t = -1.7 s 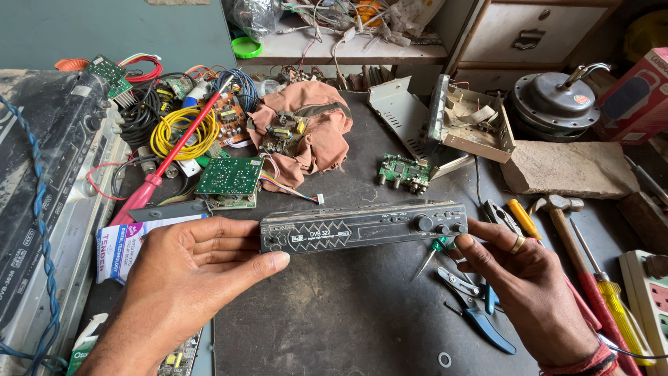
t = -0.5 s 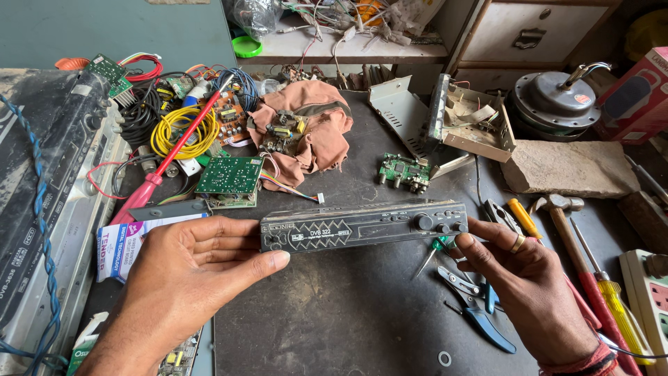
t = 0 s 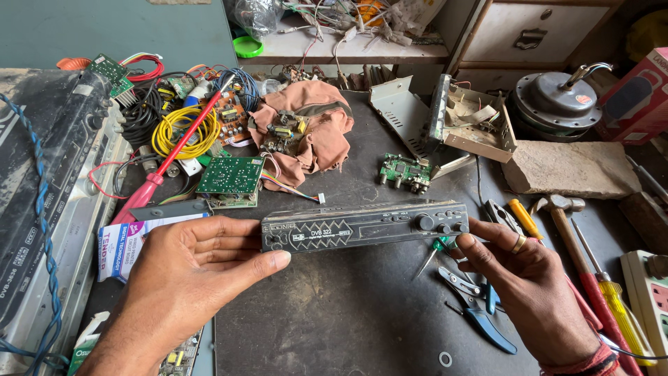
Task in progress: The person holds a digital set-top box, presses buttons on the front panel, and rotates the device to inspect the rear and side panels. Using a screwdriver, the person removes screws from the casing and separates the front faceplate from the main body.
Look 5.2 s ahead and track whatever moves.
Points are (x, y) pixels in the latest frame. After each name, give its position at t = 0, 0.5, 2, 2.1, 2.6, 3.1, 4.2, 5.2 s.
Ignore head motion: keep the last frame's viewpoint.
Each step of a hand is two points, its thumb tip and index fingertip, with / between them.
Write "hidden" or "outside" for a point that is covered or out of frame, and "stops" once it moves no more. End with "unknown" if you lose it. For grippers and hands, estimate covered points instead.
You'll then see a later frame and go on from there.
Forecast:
right hand: (473, 244)/(460, 226) (472, 243)/(460, 226) (465, 247)/(461, 205) (466, 247)/(462, 206) (462, 249)/(460, 208) (466, 254)/(464, 211) (473, 223)/(457, 207) (465, 216)/(456, 211)

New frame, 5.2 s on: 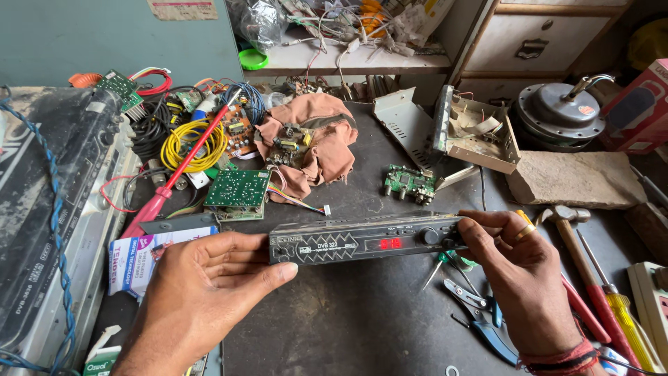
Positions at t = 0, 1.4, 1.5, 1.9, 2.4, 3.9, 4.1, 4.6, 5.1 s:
dark grey set-top box: (368, 237) (370, 237) (369, 237) (371, 239) (371, 239) (371, 240) (372, 241) (371, 244) (353, 273)
left hand: (290, 269)/(277, 250) (289, 268)/(277, 248) (290, 269)/(281, 249) (288, 273)/(277, 254) (287, 274)/(278, 254) (292, 272)/(278, 250) (292, 273)/(277, 249) (293, 281)/(272, 253) (282, 309)/(258, 290)
right hand: (470, 229)/(461, 222) (469, 229)/(459, 220) (468, 227)/(459, 220) (453, 234)/(460, 227) (452, 236)/(459, 229) (453, 243)/(461, 229) (455, 244)/(463, 231) (454, 252)/(462, 237) (427, 324)/(449, 296)

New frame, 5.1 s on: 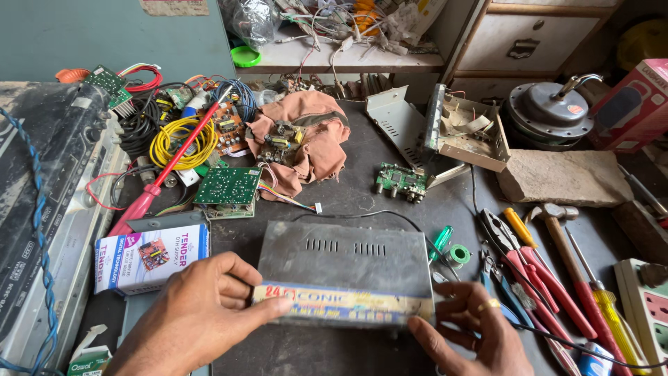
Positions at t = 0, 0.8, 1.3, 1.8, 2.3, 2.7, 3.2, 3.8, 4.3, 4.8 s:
dark grey set-top box: (344, 272) (333, 282) (340, 281) (341, 282) (344, 283) (339, 286) (350, 300) (345, 290) (332, 280) (310, 277)
power plug with black cord: (648, 278) (651, 278) (652, 275) (616, 263) (581, 252) (554, 244) stops
left hand: (273, 308)/(249, 289) (264, 292)/(240, 282) (268, 291)/(243, 280) (268, 290)/(245, 276) (280, 279)/(250, 260) (274, 289)/(243, 262) (268, 316)/(255, 261) (279, 286)/(263, 232) (338, 241)/(272, 193) (379, 275)/(318, 206)
right hand: (418, 322)/(440, 295) (577, 254)/(585, 238) (586, 253)/(590, 237) (587, 253)/(587, 239) (524, 268)/(528, 243) (417, 300)/(423, 270) (479, 310)/(436, 284) (479, 304)/(432, 298) (409, 295)/(385, 309) (404, 320)/(384, 325)

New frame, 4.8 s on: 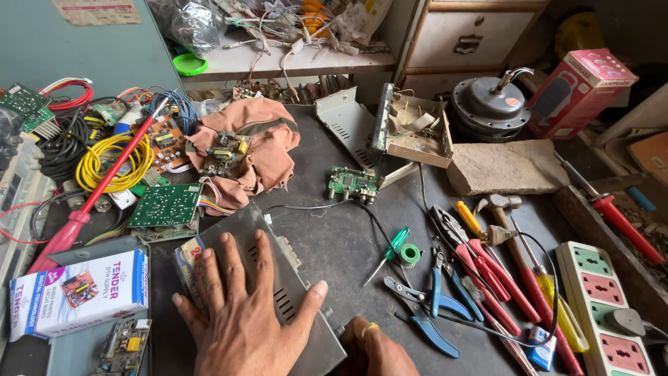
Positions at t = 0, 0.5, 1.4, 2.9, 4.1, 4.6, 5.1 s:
dark grey set-top box: (261, 290) (266, 287) (269, 255) (268, 254) stops
left hand: (327, 283)/(256, 218) (299, 339)/(262, 246) (301, 324)/(298, 261) (314, 313)/(307, 254) (322, 317)/(318, 253) (322, 320)/(317, 259) (324, 320)/(322, 261)
right hand: (365, 321)/(346, 328) (330, 306)/(346, 321) (333, 279)/(347, 232) (332, 313)/(327, 296) (330, 311)/(329, 288) (333, 312)/(331, 290) (334, 307)/(338, 290)

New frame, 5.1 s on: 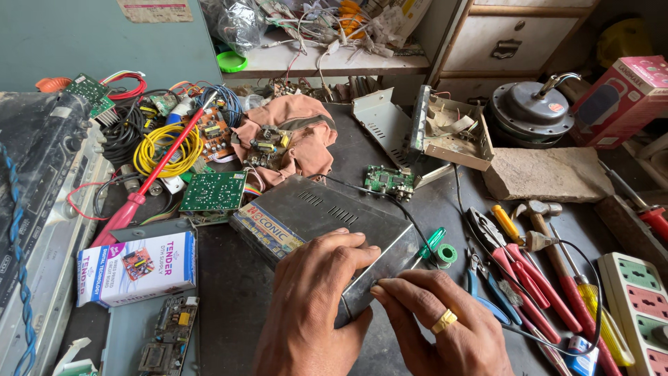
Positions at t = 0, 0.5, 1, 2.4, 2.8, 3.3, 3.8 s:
right hand: (381, 297)/(387, 280) (385, 301)/(381, 278) (385, 298)/(389, 279) (381, 297)/(391, 281) (381, 290)/(394, 281) (454, 249)/(446, 229) (432, 269)/(423, 244)

